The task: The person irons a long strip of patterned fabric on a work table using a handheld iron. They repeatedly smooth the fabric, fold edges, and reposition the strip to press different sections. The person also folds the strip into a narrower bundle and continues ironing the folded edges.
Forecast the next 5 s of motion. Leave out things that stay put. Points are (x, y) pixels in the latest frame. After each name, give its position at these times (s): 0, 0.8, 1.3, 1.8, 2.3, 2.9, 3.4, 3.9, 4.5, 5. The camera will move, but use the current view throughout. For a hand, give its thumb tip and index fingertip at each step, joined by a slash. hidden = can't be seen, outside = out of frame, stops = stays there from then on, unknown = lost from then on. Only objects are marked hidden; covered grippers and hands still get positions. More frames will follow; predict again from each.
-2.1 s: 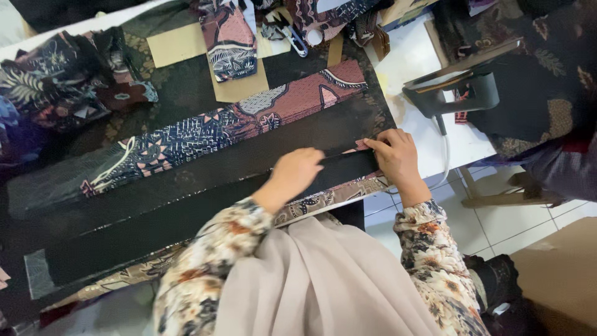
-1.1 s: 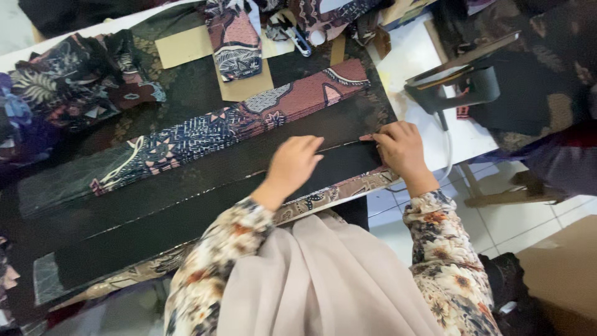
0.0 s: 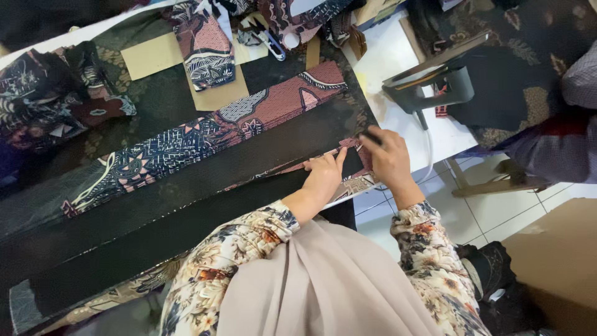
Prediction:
grey electric iron: (431, 79) (403, 134) (351, 151) (327, 162) (299, 171) (275, 182) (228, 199) (205, 213) (138, 249) (114, 266)
black-backed patterned fabric strip: (196, 224) (201, 224) (192, 232) (177, 241) (178, 244) (184, 241) (180, 240) (167, 250) (139, 270) (131, 282)
left hand: (327, 168)/(343, 146) (325, 182)/(333, 159) (254, 195)/(260, 186) (244, 205)/(249, 192) (197, 220)/(204, 208) (192, 229)/(198, 214) (157, 238)/(160, 226) (129, 257)/(133, 247) (82, 285)/(83, 275) (67, 298)/(67, 288)
right hand: (377, 146)/(371, 134) (373, 133)/(393, 128) (323, 156)/(344, 148) (303, 168)/(325, 161) (287, 188)/(296, 167) (276, 196)/(286, 175) (228, 214)/(236, 191) (210, 222)/(223, 200) (146, 256)/(151, 231) (127, 270)/(134, 244)

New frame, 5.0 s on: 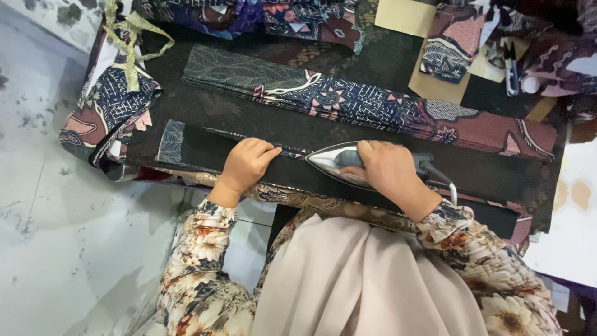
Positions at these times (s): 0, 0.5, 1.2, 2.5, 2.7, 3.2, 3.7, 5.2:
grey electric iron: (361, 164) (309, 152) (284, 144) (253, 136) (251, 136) (240, 133) (207, 127) (424, 198)
black-backed patterned fabric strip: (326, 181) (326, 181) (326, 180) (329, 178) (328, 178) (327, 179) (334, 170) (334, 170)
left hand: (270, 156)/(279, 149) (232, 154)/(240, 141) (210, 147)/(217, 137) (172, 142)/(169, 135) (171, 138)/(165, 132) (159, 143)/(165, 129) (128, 301)/(167, 272) (415, 289)/(422, 287)
right hand: (342, 171)/(366, 156) (287, 160)/(309, 143) (260, 151)/(282, 132) (226, 144)/(246, 123) (227, 144)/(248, 123) (214, 141)/(234, 119) (178, 136)/(194, 115) (413, 201)/(430, 187)

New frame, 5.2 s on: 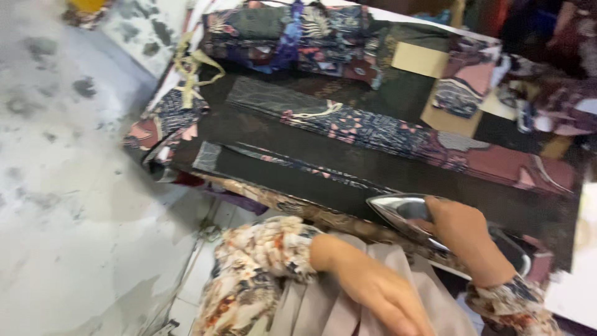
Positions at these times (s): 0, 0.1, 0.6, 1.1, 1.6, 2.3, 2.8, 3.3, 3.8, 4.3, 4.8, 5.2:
grey electric iron: (424, 221) (456, 242) outside stops
black-backed patterned fabric strip: (350, 196) (350, 196) (316, 192) (322, 200) (314, 198) (334, 203) (350, 209) (368, 170) (368, 126) (366, 130) (370, 133) (372, 132)
left hand: (401, 292)/(409, 293) (403, 265)/(407, 266) (398, 191)/(398, 187) (431, 212)/(436, 205) (435, 224)/(442, 214) (395, 197)/(395, 193) (235, 153)/(237, 151) (219, 102)/(223, 97) (258, 73)/(236, 46) (250, 84)/(236, 50) (248, 84)/(235, 58) (248, 82)/(236, 57)
right hand: (412, 221)/(430, 210) (454, 238)/(476, 230) outside (530, 241)/(545, 234) (526, 251)/(526, 240) (536, 256)/(539, 252) (534, 266)/(536, 264) outside/(592, 236) (562, 169)/(567, 167) (563, 173)/(565, 171) (567, 176)/(568, 173) (568, 177)/(570, 173)

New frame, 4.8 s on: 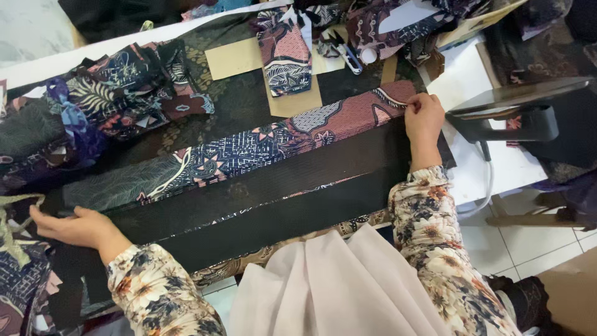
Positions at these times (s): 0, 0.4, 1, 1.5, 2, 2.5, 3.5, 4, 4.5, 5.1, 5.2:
grey electric iron: (511, 112) (511, 112) (511, 112) (511, 112) (511, 112) (511, 112) (511, 112) (511, 107) (471, 159) (407, 170) (408, 171)
left hand: (77, 210)/(28, 204) (75, 209)/(31, 202) (70, 206)/(23, 209) (296, 205)/(291, 190) (338, 195)/(334, 188) (363, 189)/(365, 184) (383, 193)/(401, 171) (383, 188)/(410, 166) (385, 198)/(405, 176) (310, 204)/(316, 196) (306, 210)/(314, 198)
right hand: (411, 104)/(411, 102) (413, 104)/(411, 101) (411, 103)/(413, 99) (333, 198)/(333, 184) (393, 184)/(399, 172) (425, 178)/(421, 173) (445, 176)/(436, 163) (521, 129)/(560, 121) (452, 159)/(472, 152) (381, 180)/(403, 172) (381, 181)/(405, 173)

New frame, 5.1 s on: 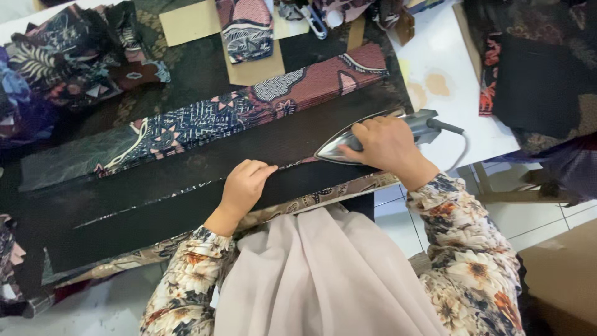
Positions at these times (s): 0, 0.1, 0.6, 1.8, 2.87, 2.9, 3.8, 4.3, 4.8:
grey electric iron: (373, 139) (373, 140) (336, 153) (277, 169) (258, 179) (258, 179) (201, 202) (174, 212) (168, 218)
black-backed patterned fabric strip: (216, 203) (216, 203) (212, 207) (213, 211) (203, 217) (203, 217) (180, 234) (186, 235) (171, 245)
left hand: (269, 174)/(275, 165) (265, 180)/(273, 168) (262, 189)/(270, 172) (209, 202)/(212, 192) (170, 221)/(173, 205) (170, 222)/(173, 205) (122, 244)/(125, 234) (68, 263)/(70, 249) (65, 268)/(50, 257)
right hand: (340, 147)/(363, 139) (341, 148)/(364, 140) (304, 164)/(324, 153) (263, 185)/(273, 166) (243, 192)/(253, 173) (243, 192)/(253, 174) (184, 220)/(191, 197) (150, 233)/(158, 210) (142, 239)/(149, 216)

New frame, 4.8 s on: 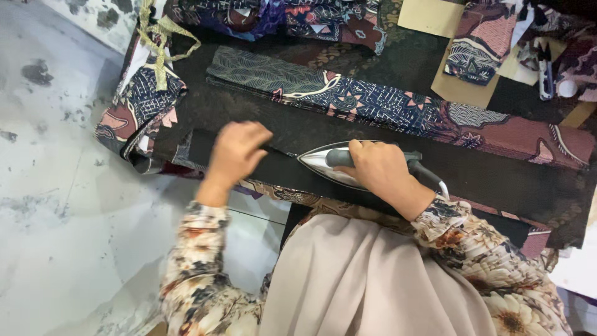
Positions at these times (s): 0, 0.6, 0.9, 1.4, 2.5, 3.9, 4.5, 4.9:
grey electric iron: (354, 166) (340, 162) (311, 152) (294, 144) (239, 134) (248, 142) (456, 197) (490, 206)
black-backed patterned fabric strip: (345, 189) (336, 190) (336, 190) (332, 185) (320, 179) (341, 187) (359, 192) (367, 191)
left hand: (254, 149)/(257, 135) (259, 158)/(266, 147) (239, 153)/(246, 141) (218, 149)/(224, 137) (172, 140)/(177, 131) (180, 132)/(166, 119) (193, 132)/(193, 122) (379, 185)/(380, 169)
right hand: (336, 171)/(358, 157) (324, 165)/(346, 152) (294, 155)/(318, 140) (275, 148)/(297, 131) (217, 137)/(239, 120) (227, 144)/(243, 127) (450, 198)/(468, 185) (451, 194)/(482, 198)

